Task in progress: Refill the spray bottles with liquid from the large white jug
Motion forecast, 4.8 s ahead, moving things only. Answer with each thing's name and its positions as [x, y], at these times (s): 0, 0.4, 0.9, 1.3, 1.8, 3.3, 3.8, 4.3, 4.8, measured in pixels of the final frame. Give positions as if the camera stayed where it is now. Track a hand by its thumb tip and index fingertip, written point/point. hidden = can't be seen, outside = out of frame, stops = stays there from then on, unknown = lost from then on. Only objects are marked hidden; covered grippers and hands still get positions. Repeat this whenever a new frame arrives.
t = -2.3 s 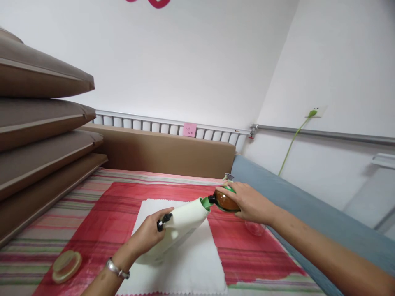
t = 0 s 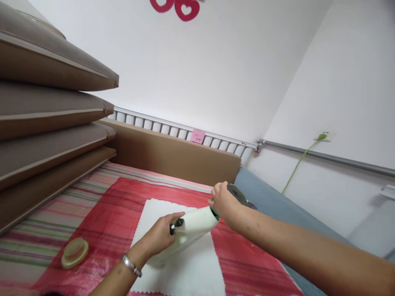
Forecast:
large white jug: [186, 231] [183, 231] [180, 213] [179, 216] [183, 209] stops
dark green bottle: [235, 197] [227, 206] [232, 227] [213, 231] [185, 257] [194, 252] [195, 255] stops
black pump head: [176, 225] [172, 225] [161, 205] [160, 216] [151, 200] [186, 224] [186, 225] [190, 224] [188, 227]
left hand: [171, 235]/[185, 214] [168, 234]/[181, 213] [173, 210]/[167, 195] [173, 217]/[167, 207] [165, 198]/[155, 189] [194, 236]/[187, 226] [190, 237]/[187, 223] [195, 237]/[188, 219] [189, 233]/[186, 215]
right hand: [223, 214]/[212, 207] [240, 214]/[216, 200] [230, 231]/[237, 213] [213, 239]/[220, 218] [190, 279]/[186, 236] [196, 277]/[195, 232] [199, 283]/[194, 233] stops

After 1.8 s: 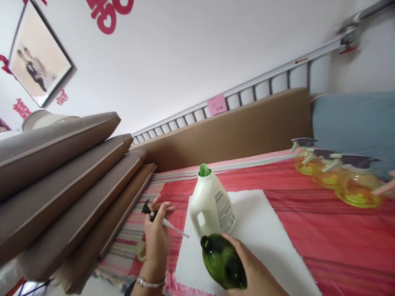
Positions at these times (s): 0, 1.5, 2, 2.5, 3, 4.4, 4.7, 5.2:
black pump head: [150, 211] [200, 227] [201, 227] [200, 227] [201, 230] [205, 227] stops
left hand: [162, 205]/[157, 197] [210, 242]/[206, 227] [205, 243]/[204, 224] [202, 245]/[202, 220] [203, 238]/[198, 216] [210, 239]/[201, 212] [209, 237]/[203, 217] [215, 242]/[206, 223]
right hand: [235, 291]/[221, 235] [237, 292]/[225, 231] outside/[224, 233] outside/[221, 231] outside/[223, 231] outside/[226, 230] stops

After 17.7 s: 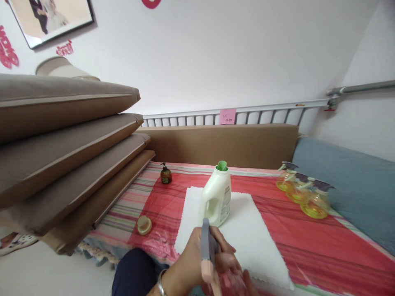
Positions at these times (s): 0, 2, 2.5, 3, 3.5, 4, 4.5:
large white jug: [217, 197] [221, 197] [222, 197] [222, 207] [229, 221] stops
clear pink spray bottle: [231, 282] hidden hidden [338, 264] [327, 219] [301, 206] [301, 200]
grey and pink spray head: [207, 249] [201, 203] [209, 202] [198, 199] [210, 208] stops
left hand: [237, 258]/[224, 253] [209, 197]/[206, 188] [215, 201]/[206, 185] [205, 203]/[205, 187] [212, 212]/[218, 197] [213, 216]/[217, 198] [211, 215]/[218, 199]

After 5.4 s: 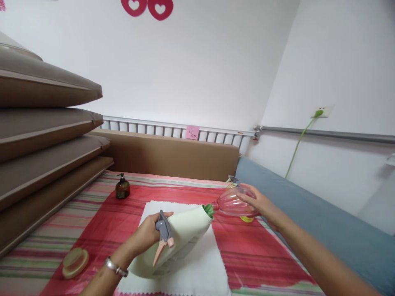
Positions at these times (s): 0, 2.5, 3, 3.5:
large white jug: [179, 238] [176, 207] [172, 208] [172, 208]
clear pink spray bottle: [237, 202] hidden [182, 288] [179, 289]
grey and pink spray head: [164, 231] [157, 214] [122, 222] [112, 228]
left hand: [163, 234]/[174, 216] [165, 213]/[161, 203] [134, 210]/[139, 202] [128, 213]/[136, 205]

